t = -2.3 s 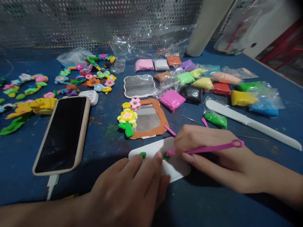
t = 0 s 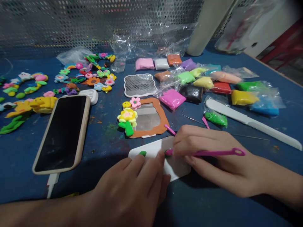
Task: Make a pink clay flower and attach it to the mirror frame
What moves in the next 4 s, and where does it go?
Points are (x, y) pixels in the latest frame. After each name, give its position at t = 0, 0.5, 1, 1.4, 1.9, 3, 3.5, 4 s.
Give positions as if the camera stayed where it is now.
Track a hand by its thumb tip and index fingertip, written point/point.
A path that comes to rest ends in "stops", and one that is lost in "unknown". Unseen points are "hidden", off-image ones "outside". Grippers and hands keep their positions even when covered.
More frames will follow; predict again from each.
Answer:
pink clay knife with loop end: (206, 153) (225, 144) hidden outside (186, 130) stops
green clay leaf: (167, 153) (170, 154) (171, 160) (168, 147) (174, 154) (181, 164) (179, 162) (178, 163)
left hand: (165, 174)/(163, 168) (169, 174)/(159, 159) (163, 160)/(169, 171) (160, 152)/(162, 169) (170, 158)/(167, 175) unknown
right hand: (189, 157)/(174, 168) (195, 155)/(184, 161) unknown

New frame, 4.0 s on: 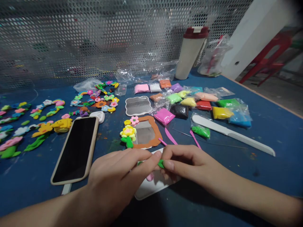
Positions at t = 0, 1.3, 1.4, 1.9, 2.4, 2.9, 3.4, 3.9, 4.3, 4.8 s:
green clay leaf: (161, 164) (138, 118) stops
left hand: (148, 164)/(159, 161) (122, 115)/(123, 117) (122, 115)/(124, 118) (123, 117)/(123, 121) (123, 117)/(123, 123) (123, 118)/(123, 122) (122, 118)/(123, 123) (124, 119)/(124, 125) stops
right hand: (160, 163)/(168, 176) (139, 116)/(144, 124) (138, 116)/(143, 123) (138, 117)/(139, 125) (138, 115)/(142, 122) (138, 116)/(143, 123) (138, 115)/(142, 122) (136, 118)/(142, 124) (139, 111)/(141, 114) (140, 117)/(139, 118)

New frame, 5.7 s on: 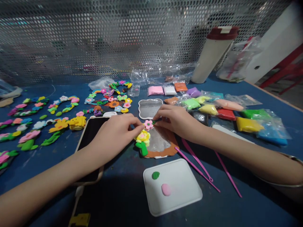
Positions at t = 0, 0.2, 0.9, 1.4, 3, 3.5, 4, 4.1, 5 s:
left hand: (145, 126)/(142, 131) (145, 126)/(142, 131) (145, 127)/(142, 133) (144, 124)/(146, 122) (152, 121)/(145, 136) unknown
right hand: (156, 122)/(155, 122) (156, 122)/(155, 122) (155, 125)/(159, 126) (164, 122)/(159, 122) (214, 107)/(208, 105) (220, 140)/(232, 141) (212, 140)/(223, 137) (214, 137)/(218, 134) (200, 194)/(196, 197)

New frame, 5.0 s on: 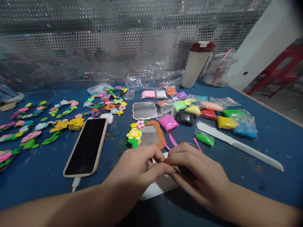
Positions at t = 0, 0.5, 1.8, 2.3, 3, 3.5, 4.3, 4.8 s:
small green clay leaf: hidden (185, 152) (174, 151) (174, 154) (172, 156) (173, 158) (174, 162) (171, 160)
left hand: (170, 166)/(164, 172) (163, 147)/(158, 162) (160, 160)/(161, 163) (145, 163)/(144, 168) (158, 157)/(164, 149) (168, 156)/(177, 161) (167, 158)/(177, 159) (172, 158)/(179, 153)
right hand: (171, 171)/(165, 170) (181, 153)/(185, 157) (170, 153)/(169, 154) (170, 160)/(172, 156) (169, 162)/(169, 161) (171, 167)/(169, 161) (171, 166)/(168, 165) (170, 162)/(170, 166)

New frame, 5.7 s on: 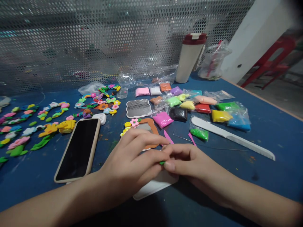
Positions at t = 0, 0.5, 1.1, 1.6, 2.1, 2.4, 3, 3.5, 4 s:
small green clay leaf: (162, 163) (165, 158) (161, 158) (159, 156) (157, 157) (161, 169) (162, 163) (164, 166) (165, 165)
left hand: (161, 156)/(171, 156) (164, 167)/(169, 149) (161, 157)/(168, 151) (159, 157)/(164, 151) (158, 154)/(164, 151) (158, 167)/(165, 161) (155, 167)/(167, 158) (159, 162)/(169, 160) (160, 160)/(164, 161)
right hand: (162, 168)/(160, 167) (164, 160)/(163, 163) (165, 154)/(167, 167) (167, 159)/(169, 178) (171, 170)/(154, 166) (164, 165)/(155, 156) (159, 174)/(159, 166) (162, 172)/(164, 169) (166, 174)/(165, 168)

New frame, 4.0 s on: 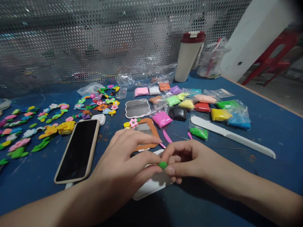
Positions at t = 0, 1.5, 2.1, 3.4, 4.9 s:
thin pink sculpting stick: (162, 146) (162, 146) (171, 149) (156, 144) (163, 156)
left hand: (157, 161)/(161, 161) (141, 150)/(144, 149) (140, 157)/(133, 167) (140, 142)/(144, 150) (142, 158)/(140, 162)
right hand: (163, 175)/(163, 168) (169, 152)/(168, 152) (178, 147)/(183, 152) (169, 145)/(157, 146) (162, 163)/(160, 169)

